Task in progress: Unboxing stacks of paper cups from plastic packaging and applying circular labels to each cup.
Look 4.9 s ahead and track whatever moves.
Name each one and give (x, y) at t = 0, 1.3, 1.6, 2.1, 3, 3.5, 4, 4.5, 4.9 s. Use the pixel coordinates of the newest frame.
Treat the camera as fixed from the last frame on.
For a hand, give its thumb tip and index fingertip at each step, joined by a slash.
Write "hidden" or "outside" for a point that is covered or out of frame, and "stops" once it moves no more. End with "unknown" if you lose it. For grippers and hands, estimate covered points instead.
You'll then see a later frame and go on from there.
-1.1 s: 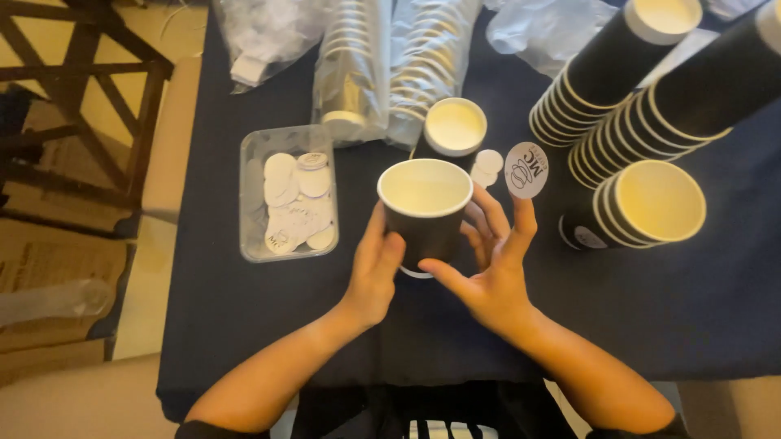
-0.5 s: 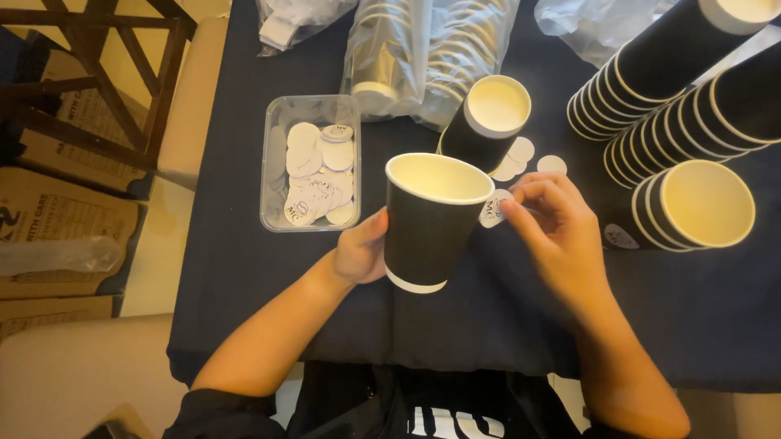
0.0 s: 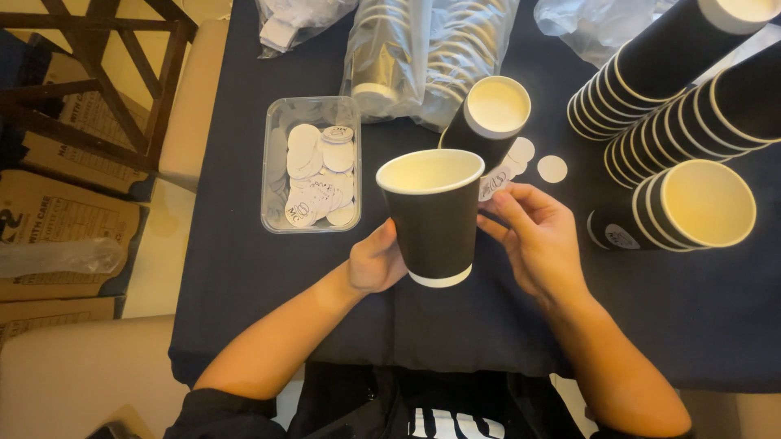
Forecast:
black paper cup: (434, 219) (463, 215) (461, 215) (473, 226) (482, 228) (743, 207) (701, 205) stops
round white MC logo sticker: (493, 185) (474, 228) (471, 229) (481, 234) (485, 261) (732, 209) hidden hidden hidden
left hand: (391, 218)/(439, 191) (436, 211)/(458, 178) (434, 211)/(455, 178) (447, 222)/(468, 191) (445, 233)/(464, 193) (339, 166)/(342, 149) (331, 158)/(331, 171) (433, 208)/(429, 193) (446, 217)/(445, 209)
right hand: (496, 190)/(495, 191) (494, 220)/(498, 228) (490, 222)/(499, 230) (510, 203)/(517, 151) (485, 257)/(523, 157) (713, 189)/(750, 188) (671, 267)/(701, 285) (452, 210)/(457, 197) (461, 204)/(454, 208)

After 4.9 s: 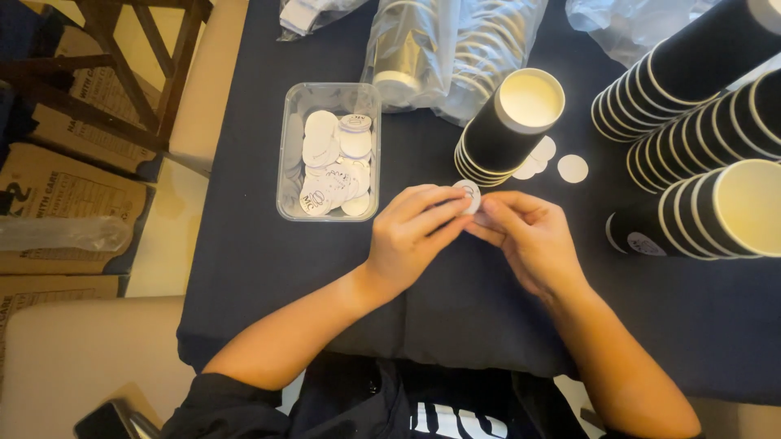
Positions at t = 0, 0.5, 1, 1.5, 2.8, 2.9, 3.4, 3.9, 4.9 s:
round white MC logo sticker: (466, 198) (471, 198) (470, 201) (471, 202) (477, 207) (477, 209) (477, 203) (475, 202) (471, 200)
left hand: (470, 208)/(470, 200) (472, 207)/(475, 196) (472, 211)/(477, 198) (471, 214)/(476, 204) (478, 226)/(474, 215) (473, 220)/(471, 212) stops
right hand: (484, 197)/(475, 201) (471, 212)/(470, 205) (471, 216)/(472, 211) (475, 213)/(472, 211) (475, 223)/(476, 222) (478, 221)/(479, 219) (474, 220)/(481, 209) stops

